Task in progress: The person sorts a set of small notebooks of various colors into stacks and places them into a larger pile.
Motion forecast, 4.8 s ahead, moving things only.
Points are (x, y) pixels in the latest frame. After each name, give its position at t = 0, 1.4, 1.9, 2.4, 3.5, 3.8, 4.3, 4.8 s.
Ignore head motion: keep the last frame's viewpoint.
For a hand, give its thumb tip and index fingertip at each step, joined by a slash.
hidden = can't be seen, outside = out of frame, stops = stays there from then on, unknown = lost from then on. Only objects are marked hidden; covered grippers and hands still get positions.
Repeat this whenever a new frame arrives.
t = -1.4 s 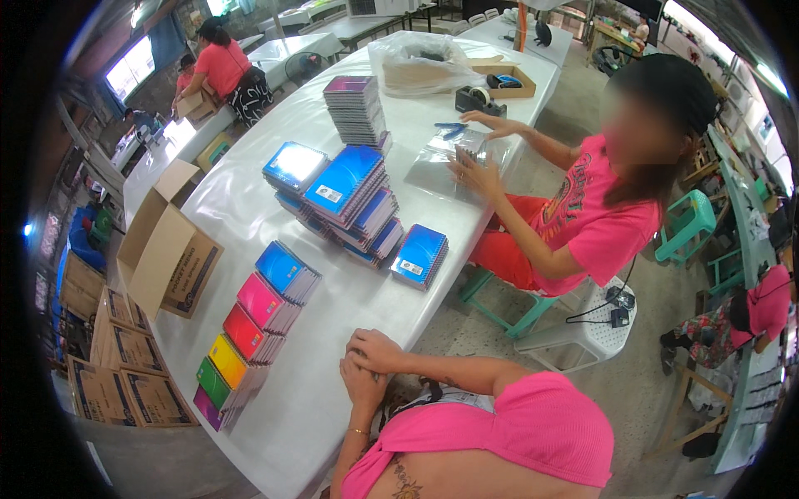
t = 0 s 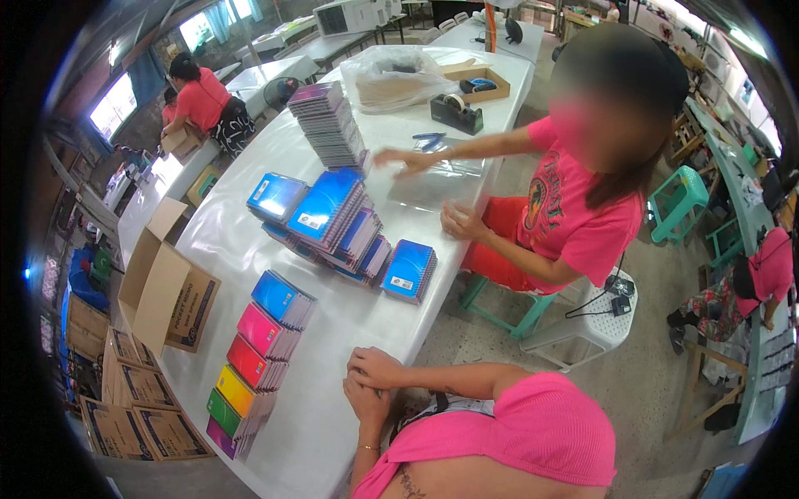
blue spiral notebook: (275, 294) (266, 307) (354, 377) (354, 377) hidden hidden hidden hidden
pink spiral notebook: (258, 328) (236, 347) (344, 370) (347, 382) hidden hidden hidden hidden
red spiral notebook: (246, 359) (246, 359) (246, 359) (241, 363) (336, 365) (336, 365) (336, 365) hidden
yellow spiral notebook: (235, 389) (235, 389) (235, 389) (229, 394) (334, 398) (334, 398) (334, 398) hidden
yellow spiral notebook: hidden hidden hidden hidden (228, 400) (220, 393) (303, 364) (346, 367)
green spiral notebook: (223, 413) (223, 413) (223, 413) (223, 413) (223, 413) (223, 413) (223, 413) (318, 397)
left hand: (385, 382)/(369, 368) (240, 362)/(230, 352) (355, 394)/(348, 383) (257, 403)/(237, 393) (291, 377)/(282, 374) (234, 393)/(225, 390) (259, 394)/(246, 380) (282, 382)/(282, 383)
right hand: (354, 375)/(353, 371) (289, 308)/(280, 306) (330, 329)/(314, 323) (269, 374)/(252, 369) (321, 400)/(291, 361) (296, 395)/(272, 368) (313, 367)/(305, 337) (330, 344)/(319, 329)

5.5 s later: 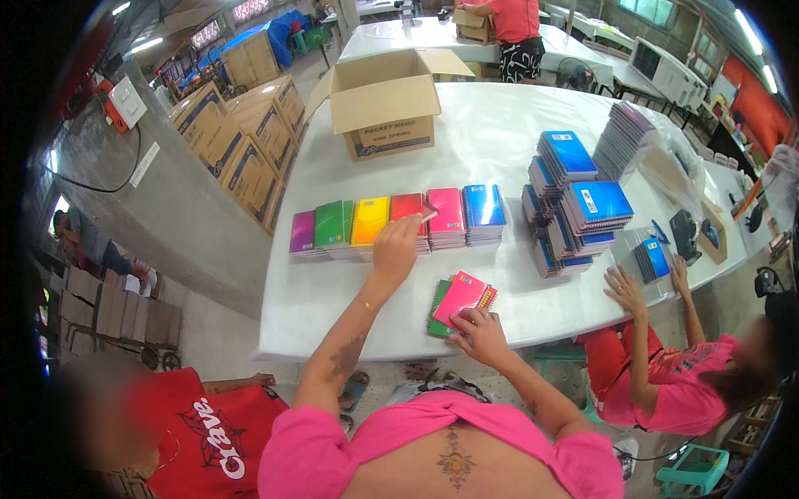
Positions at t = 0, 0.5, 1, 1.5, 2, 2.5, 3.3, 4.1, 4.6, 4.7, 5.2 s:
bundle of assorted notebooks: hidden hidden hidden hidden hidden hidden (466, 297) (461, 306) (468, 310) (478, 310) (563, 301)
red spiral notebook: (412, 215) (442, 278) (454, 316) (454, 316) (454, 316) (454, 316) hidden hidden hidden hidden hidden
purple spiral notebook: (302, 232) (302, 232) (302, 232) (296, 236) (296, 232) (461, 277) hidden hidden hidden hidden hidden
left hand: (413, 240)/(421, 222) (456, 291)/(449, 279) (308, 230)/(297, 227) (292, 246)/(287, 250) (309, 250)/(306, 239) (438, 308)/(443, 299) (456, 300)/(459, 278) (457, 325)/(452, 270) (464, 329)/(468, 296) (471, 329)/(476, 296) (502, 349)/(522, 330)
right hand: (460, 325)/(458, 310) (488, 228)/(484, 207) (515, 288)/(519, 271) (509, 309)/(510, 296) (506, 312)/(506, 300) (490, 270)/(471, 268) (469, 297)/(488, 276) (450, 325)/(472, 295) (455, 327)/(478, 298) (482, 326)/(497, 307) (585, 296)/(591, 291)

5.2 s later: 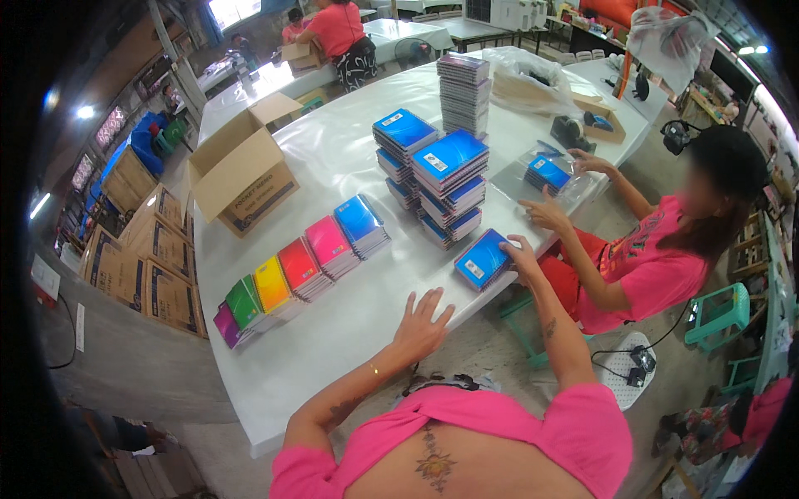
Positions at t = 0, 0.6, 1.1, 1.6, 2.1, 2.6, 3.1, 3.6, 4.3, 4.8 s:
blue spiral notebook: (357, 218) (357, 218) (373, 283) (396, 329) hidden hidden hidden hidden hidden hidden
pink spiral notebook: (327, 240) (327, 240) (324, 255) (336, 304) stops
red spiral notebook: (298, 262) (298, 262) (298, 262) (297, 261) (388, 325) (395, 325) (395, 325) hidden hidden hidden
yellow spiral notebook: (271, 283) (271, 283) (271, 283) (267, 280) (338, 347) (340, 343) (340, 343) (340, 343) hidden hidden
green spiral notebook: (243, 302) (243, 302) (243, 302) (243, 302) (243, 302) (243, 301) (376, 284) (378, 328) (393, 327) (393, 327)
yellow spiral notebook: hidden hidden hidden hidden (269, 288) (269, 288) (269, 288) (300, 304) (366, 334) (362, 333)
left hand: (445, 332)/(452, 307) (369, 284)/(354, 261) (326, 289)/(325, 273) (288, 299)/(278, 287) (343, 301)/(336, 311) (257, 309)/(245, 293) (309, 297)/(300, 278) (299, 296)/(297, 284) (389, 354)/(384, 337) (334, 302)/(326, 287)
right hand: (500, 245)/(506, 237) (439, 252)/(441, 237) (391, 302)/(382, 293) (317, 286)/(301, 270) (394, 294)/(378, 291) (418, 292)/(409, 280) (387, 292)/(388, 269) (387, 308)/(397, 278) (400, 286)/(397, 274) (364, 246)/(356, 232)

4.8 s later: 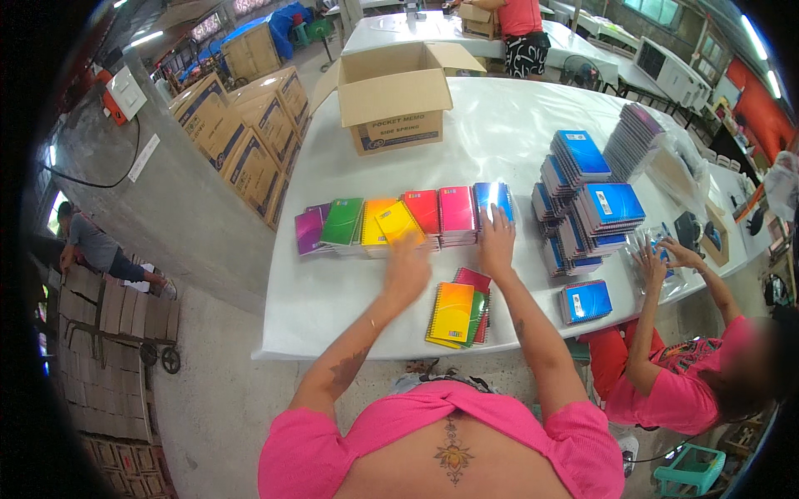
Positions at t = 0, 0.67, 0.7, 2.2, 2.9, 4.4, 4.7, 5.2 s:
bundle of assorted notebooks: hidden hidden hidden hidden hidden (444, 308) (457, 290) (468, 299)
blue spiral notebook: (493, 202) (483, 289) (478, 291) hidden (467, 317) hidden hidden hidden
red spiral notebook: (422, 210) (422, 210) (422, 210) (449, 316) (448, 313) hidden hidden hidden
purple spiral notebook: (308, 231) (308, 231) (308, 231) (308, 232) (504, 264) hidden hidden hidden
yellow spiral notebook: (398, 223) (385, 209) (384, 210) (377, 217) stops
left hand: (430, 267)/(429, 250) (399, 240)/(399, 220) (406, 240)/(407, 219) (307, 228)/(293, 233) (309, 239)/(308, 221) (431, 285)/(418, 270) (443, 293)/(439, 266) (459, 321)/(452, 276)
right hand: (483, 231)/(482, 214) (503, 280)/(504, 276) (499, 281)/(501, 277) (457, 294)/(453, 286) (525, 268)/(528, 250) (455, 295)/(476, 289) (452, 301)/(480, 272) (461, 321)/(492, 278)

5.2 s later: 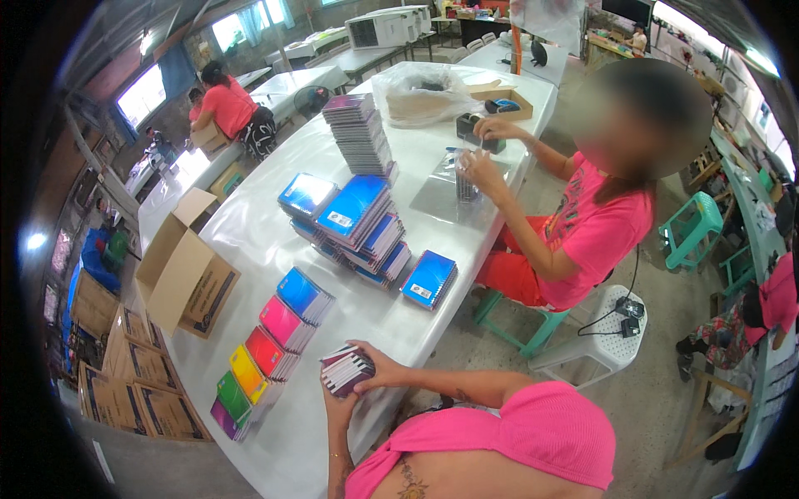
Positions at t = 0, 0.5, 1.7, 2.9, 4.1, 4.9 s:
bundle of assorted notebooks: (347, 369) (352, 373) (423, 383) (423, 274) stops
pink spiral notebook: (278, 319) (278, 319) (278, 319) (278, 319) (275, 318) (350, 386)
left hand: (360, 389)/(326, 363) (365, 385)/(345, 369) (409, 396)/(404, 369) (390, 356)/(381, 345) (295, 335)/(282, 322) (281, 368)/(265, 358)
right hand: (355, 390)/(345, 340) (359, 390)/(352, 349) (424, 348)/(405, 385) (460, 267)/(444, 273) (319, 301)/(303, 292) (317, 368)/(308, 357)

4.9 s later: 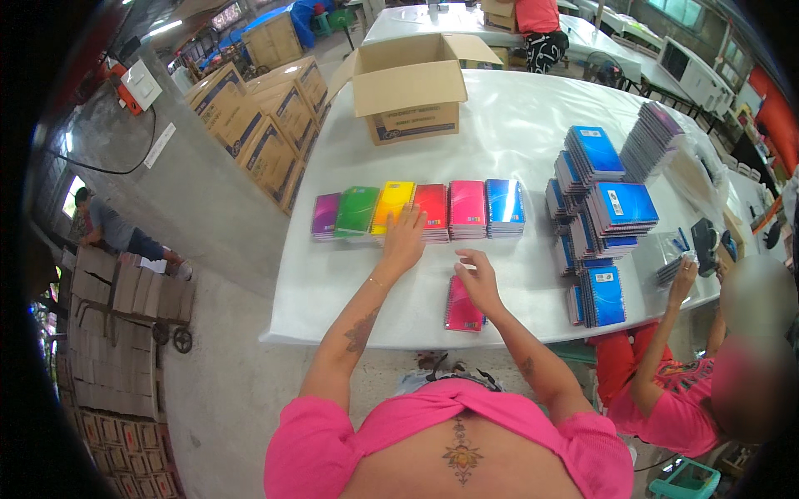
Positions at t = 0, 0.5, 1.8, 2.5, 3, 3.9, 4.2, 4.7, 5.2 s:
red spiral notebook: (431, 206) (479, 255) (482, 269) (482, 269) (482, 269) (482, 269) hidden hidden hidden
yellow spiral notebook: (392, 206) (395, 209) (456, 314) (456, 314) (456, 314) (456, 314) (456, 314) hidden hidden
green spiral notebook: (356, 210) (356, 210) (393, 213) (475, 297) (462, 296) stops
pink spiral notebook: (467, 202) (467, 202) (467, 202) (467, 202) (467, 202) (496, 234) (481, 292) (484, 319) (484, 319)
yellow spiral notebook: hidden hidden hidden (392, 211) (392, 211) (392, 209) (415, 210) (475, 294) (475, 294)
left hand: (423, 233)/(421, 212) (422, 229)/(417, 210) (391, 222)/(380, 215) (431, 262)/(419, 241) (390, 237)/(390, 222) (389, 233)/(390, 219) (411, 231)/(419, 219) (419, 263)/(413, 245) (363, 235)/(360, 216)
right hand: (458, 267)/(460, 252) (491, 259)/(497, 245) (483, 272)/(490, 256) (497, 279)/(505, 267) (461, 256)/(467, 234) (523, 238)/(523, 227) (501, 268)/(498, 256) (507, 264)/(506, 257) (475, 258)/(479, 245)

